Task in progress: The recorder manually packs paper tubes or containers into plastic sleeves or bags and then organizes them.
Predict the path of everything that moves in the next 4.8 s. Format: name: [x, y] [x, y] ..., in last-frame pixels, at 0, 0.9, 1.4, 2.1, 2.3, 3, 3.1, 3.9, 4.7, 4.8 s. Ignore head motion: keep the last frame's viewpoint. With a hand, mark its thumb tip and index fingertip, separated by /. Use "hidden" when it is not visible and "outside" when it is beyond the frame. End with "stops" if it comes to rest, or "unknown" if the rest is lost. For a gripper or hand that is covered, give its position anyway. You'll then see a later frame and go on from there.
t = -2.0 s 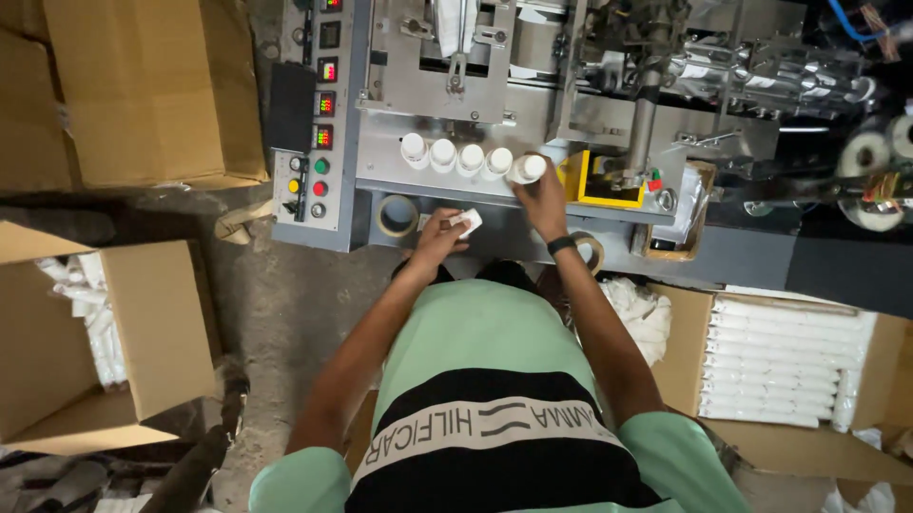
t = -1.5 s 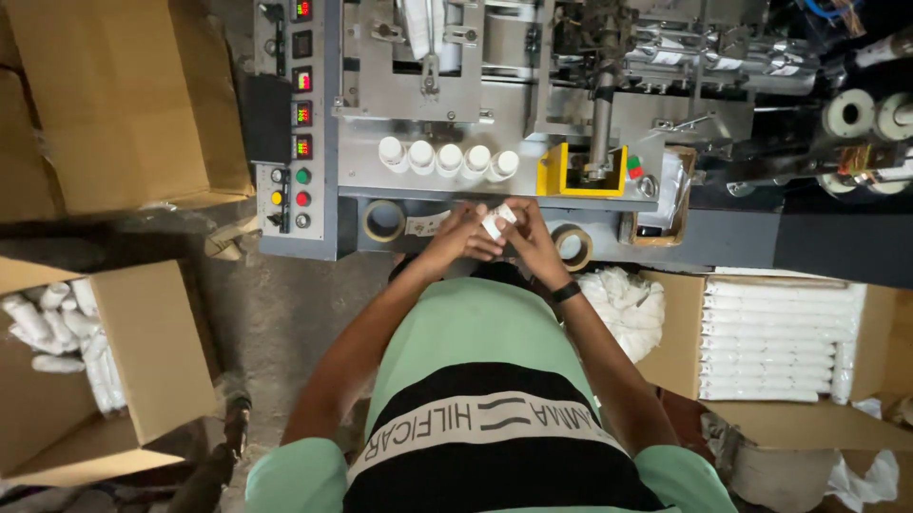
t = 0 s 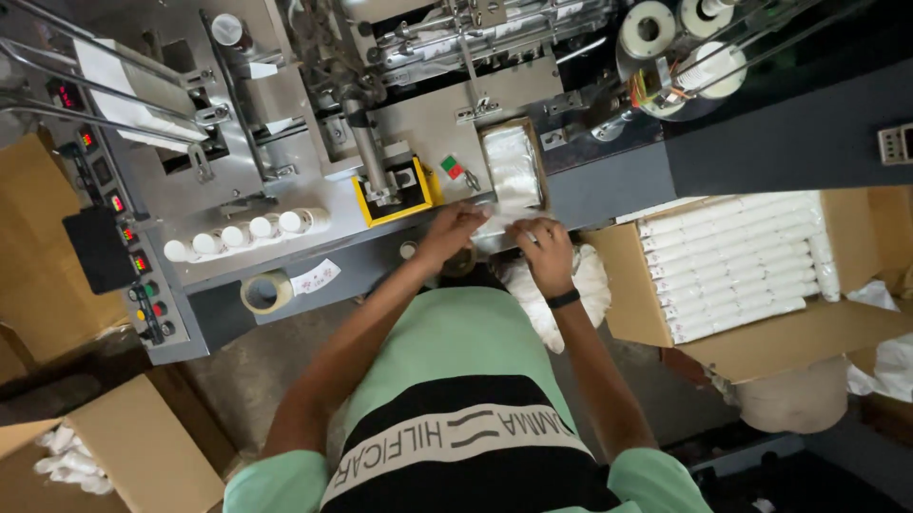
stack of white paper cups: [302, 221] [302, 221] [302, 221] [352, 216] [386, 280] [427, 289] [462, 273] [782, 311] stops
clear plastic sleeve: [498, 225] [412, 244] [404, 258] [395, 192] [420, 270] [425, 285] [456, 275] [773, 315] stops
clear plastic sleeve: hidden hidden hidden hidden hidden hidden hidden [450, 260] [336, 274] [338, 290]
left hand: [484, 215]/[481, 213] [325, 278]/[316, 280] [315, 304]/[311, 300] [325, 273]/[324, 249] [332, 284]/[332, 264] [433, 240]/[435, 243] [457, 243]/[457, 245] [417, 243]/[419, 259] [300, 279]/[299, 274] [317, 286]/[318, 289]
right hand: [528, 239]/[517, 226] [388, 245]/[390, 236] [322, 316]/[330, 314] [341, 260]/[343, 252] [272, 335]/[287, 322] [434, 256]/[435, 237] [464, 261]/[489, 217] [482, 256]/[481, 234] [355, 285]/[357, 286] [349, 294]/[352, 288]

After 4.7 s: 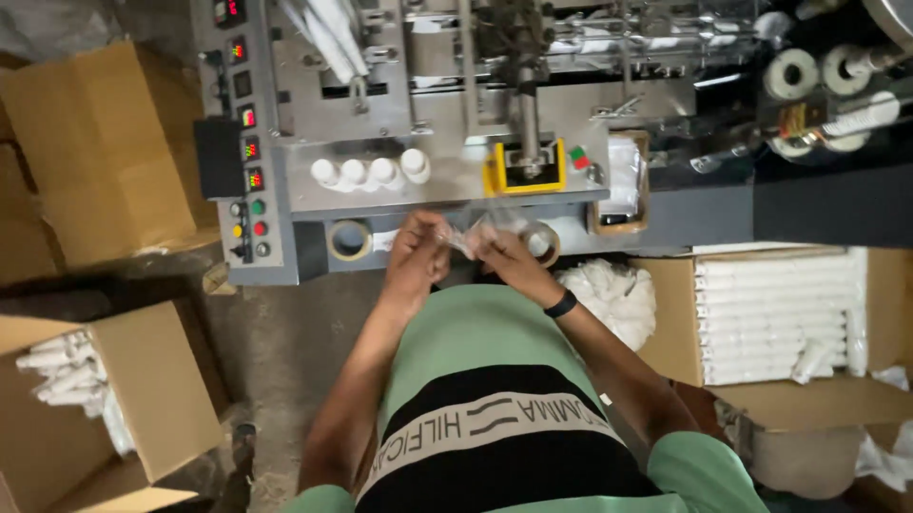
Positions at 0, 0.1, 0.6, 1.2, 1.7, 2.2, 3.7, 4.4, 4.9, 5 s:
stack of white paper cups: [415, 165] [415, 165] [431, 163] [526, 265] [533, 275] hidden [795, 388] stops
stack of white paper cups: [387, 174] [387, 174] [387, 174] [387, 174] [387, 174] [387, 174] [387, 174] [387, 174] [412, 204] [418, 213]
clear plastic sleeve: [465, 235] [457, 252] [431, 160] [523, 263] [551, 274] hidden hidden hidden hidden hidden
clear plastic sleeve: hidden hidden hidden hidden hidden hidden [574, 276] [430, 279] [410, 193] [417, 201]
left hand: [437, 232]/[437, 227] [441, 244]/[441, 247] [430, 208]/[434, 187] [468, 245]/[475, 241] [533, 252]/[535, 247] [512, 305]/[507, 288] [554, 273]/[550, 272] [421, 277]/[415, 266] [400, 242]/[399, 234] [400, 247]/[401, 238]
right hand: [477, 250]/[472, 252] [467, 258]/[463, 254] [452, 158]/[449, 148] [447, 250]/[453, 247] [536, 277]/[555, 229] [681, 281]/[681, 276] [588, 288]/[592, 277] [440, 291]/[435, 278] [439, 194]/[442, 189] [439, 210]/[440, 205]

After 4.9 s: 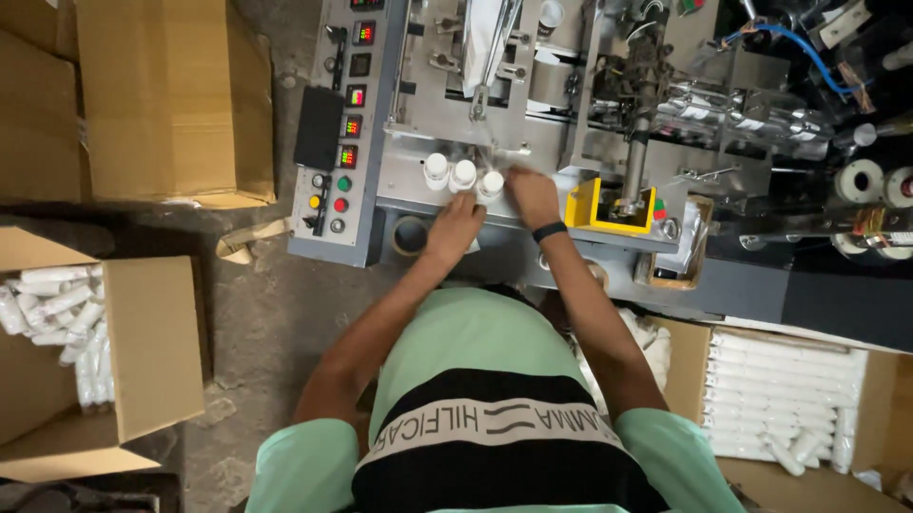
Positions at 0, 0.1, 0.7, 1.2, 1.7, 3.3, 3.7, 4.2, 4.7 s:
stack of white paper cups: [489, 185] [492, 195] [569, 271] [636, 278] [666, 310] hidden hidden hidden hidden
stack of white paper cups: hidden hidden hidden hidden hidden outside [644, 273] [528, 252] [474, 207]
clear plastic sleeve: [492, 174] [495, 184] [566, 271] [628, 277] [659, 304] hidden hidden hidden hidden
left hand: [475, 217]/[476, 210] [471, 223]/[474, 215] [515, 244]/[526, 236] [635, 289]/[645, 239] [683, 277]/[673, 268] [686, 246]/[672, 219] [607, 233]/[613, 241] [473, 271]/[458, 263] [434, 198]/[459, 209]
right hand: [514, 183]/[518, 179] [511, 197]/[512, 193] [495, 278]/[504, 271] [637, 266]/[642, 259] [679, 281]/[682, 268] outside [612, 284]/[615, 252] [519, 252]/[526, 237] [462, 219]/[469, 192]

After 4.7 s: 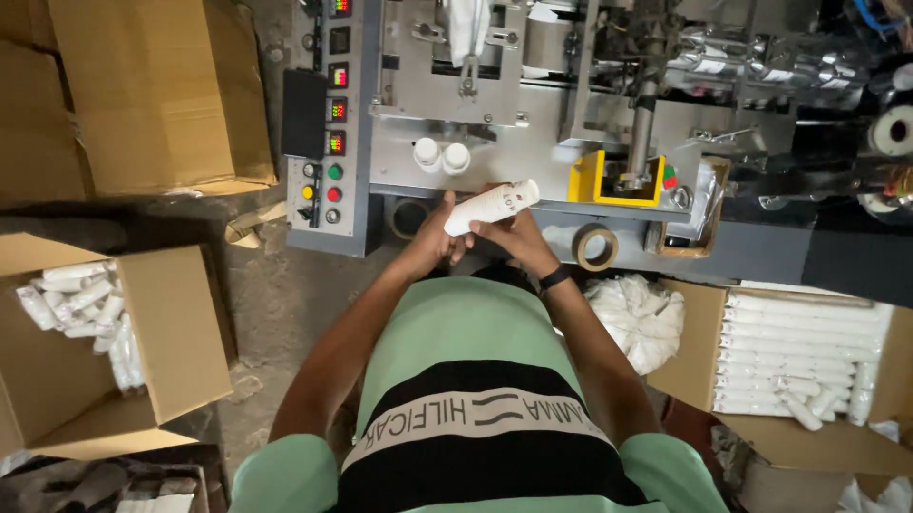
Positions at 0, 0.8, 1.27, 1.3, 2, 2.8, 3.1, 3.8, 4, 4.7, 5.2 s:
stack of white paper cups: [491, 208] [473, 162] [473, 162] [473, 162] [473, 162] [473, 162] [473, 162] [473, 162] [473, 162] [476, 183] [569, 246]
small white paper cup: hidden [479, 223] [613, 243] [618, 245] [615, 232] stops
clear plastic sleeve: hidden hidden hidden hidden [655, 216] [678, 235] [653, 236] [505, 208] [486, 215] [479, 176] [560, 238]
left hand: [449, 200]/[475, 208] [467, 207]/[479, 222] [479, 247]/[475, 249] [482, 247]/[478, 249] [543, 263]/[535, 262] [640, 246]/[625, 231] [636, 234]/[630, 238] [497, 223]/[486, 224] [470, 228]/[467, 220] [468, 220]/[473, 198] [530, 216]/[536, 201]
right hand: [479, 221]/[485, 192] [491, 228]/[500, 204] [593, 240]/[613, 238] [599, 241]/[619, 237] [640, 228]/[641, 224] [692, 246]/[692, 241] [675, 250]/[679, 241] [514, 227]/[520, 220] [496, 238]/[492, 235] [494, 190]/[495, 185] [563, 212]/[562, 205]

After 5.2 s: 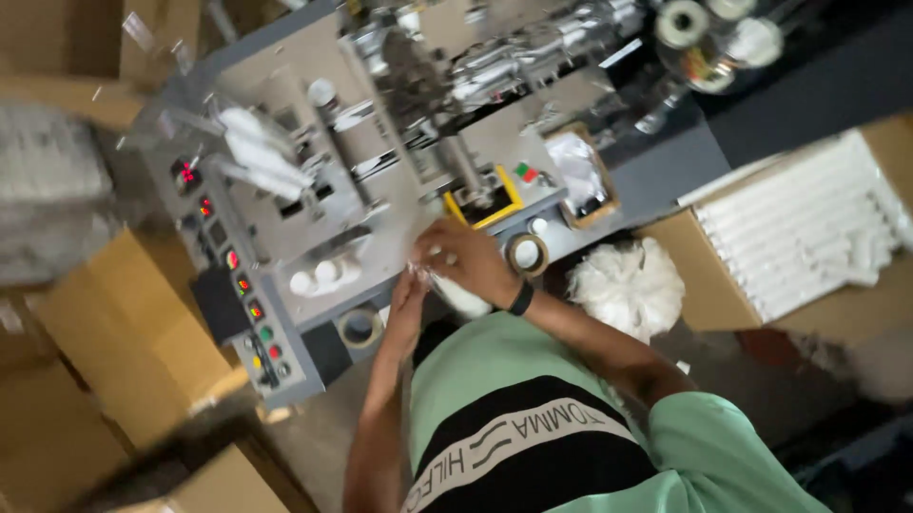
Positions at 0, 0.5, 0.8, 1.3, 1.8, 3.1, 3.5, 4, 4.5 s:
stack of white paper cups: [456, 294] [565, 269] [692, 264] hidden hidden hidden hidden hidden hidden
stack of white paper cups: hidden hidden hidden hidden outside [521, 251] [456, 288] [354, 270] [351, 288]
clear plastic sleeve: [451, 288] [564, 269] [689, 264] hidden hidden hidden hidden hidden hidden
left hand: [424, 280]/[426, 263] [541, 251]/[541, 244] [555, 281]/[550, 265] [554, 294]/[543, 280] [535, 289]/[523, 272] [452, 348]/[441, 338] [434, 347]/[423, 333] [404, 364]/[396, 353] [412, 364]/[405, 351]
right hand: [425, 274]/[424, 267] [554, 271]/[551, 229] [681, 266]/[703, 254] [676, 187]/[687, 170] [809, 59]/[835, 16] [506, 255]/[529, 234] [455, 291]/[460, 265] [367, 279]/[361, 243] [386, 295]/[381, 263]

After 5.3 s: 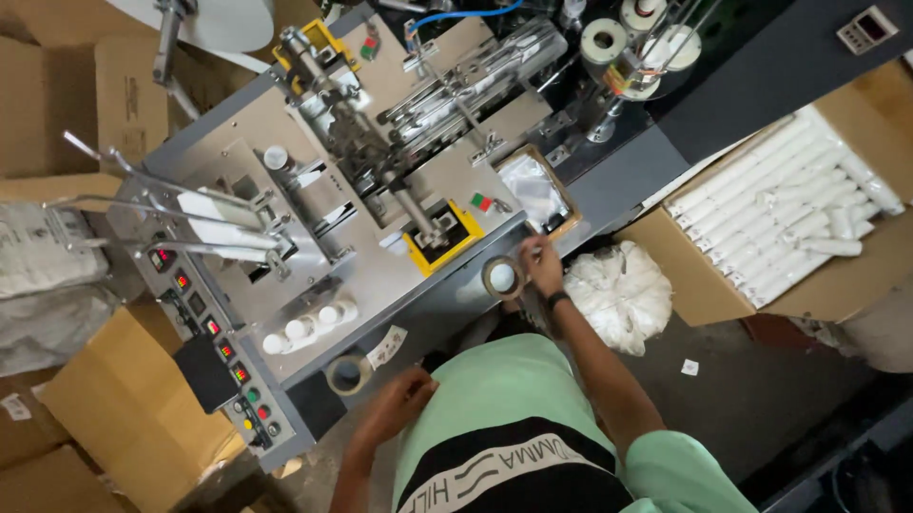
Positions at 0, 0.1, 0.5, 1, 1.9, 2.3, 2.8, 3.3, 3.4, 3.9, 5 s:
left hand: [434, 384]/[430, 385] [443, 372]/[443, 369] [452, 376]/[451, 385] [459, 324]/[454, 322] [309, 328]/[332, 290] [278, 352]/[308, 304] [296, 352]/[339, 306] [332, 335]/[380, 307] [346, 332]/[383, 304] [355, 339]/[362, 311] [347, 323]/[350, 302]
right hand: [521, 247]/[524, 246] [535, 218]/[542, 213] [537, 202]/[538, 196] [547, 194]/[552, 191] [385, 323]/[381, 315] [370, 314]/[360, 310] [357, 314]/[354, 304] [350, 318]/[345, 304] [345, 326]/[338, 310] [365, 319]/[350, 290] [376, 363]/[366, 341]

